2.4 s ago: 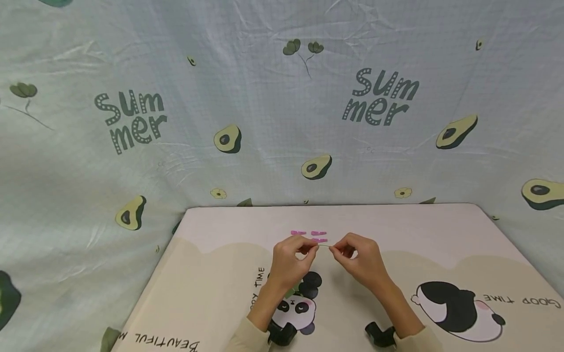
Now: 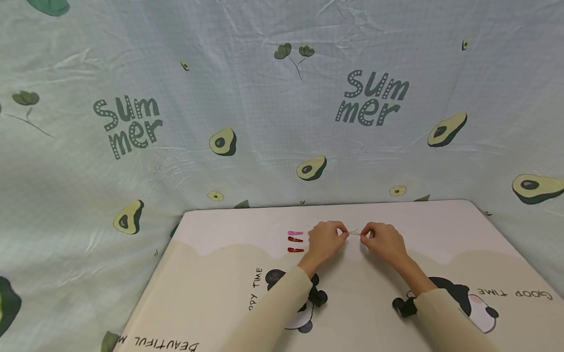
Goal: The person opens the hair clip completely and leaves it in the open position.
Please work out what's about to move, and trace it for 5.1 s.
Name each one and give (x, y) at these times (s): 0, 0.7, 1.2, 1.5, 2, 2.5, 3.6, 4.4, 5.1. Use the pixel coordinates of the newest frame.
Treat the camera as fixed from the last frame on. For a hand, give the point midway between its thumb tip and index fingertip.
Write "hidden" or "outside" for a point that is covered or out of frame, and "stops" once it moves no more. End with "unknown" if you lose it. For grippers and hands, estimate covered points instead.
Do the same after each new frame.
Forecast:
left hand: (342, 232) (344, 234) (343, 234) (342, 235) (339, 235) (337, 233) (303, 235) (307, 240) (307, 237)
right hand: (359, 237) (360, 239) (360, 239) (358, 240) (356, 239) (356, 237) (321, 239) stops

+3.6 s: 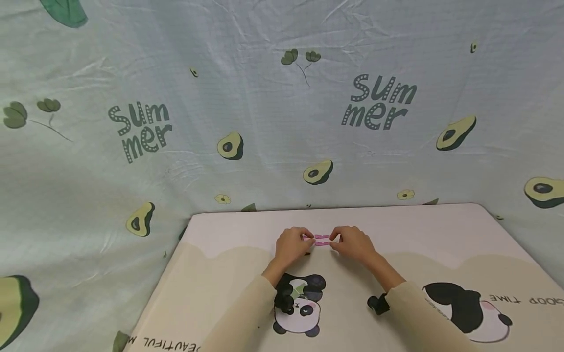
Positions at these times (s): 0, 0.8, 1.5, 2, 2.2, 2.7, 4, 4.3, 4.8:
pink snap hair clip: (322, 243) (322, 245) (323, 241) (328, 237) (329, 238) (332, 238) (331, 244) stops
left hand: (310, 238) (313, 243) (314, 240) (318, 237) (319, 238) (322, 237) (322, 245) stops
right hand: (328, 242) (325, 244) (326, 242) (331, 238) (333, 239) (336, 240) (334, 248) stops

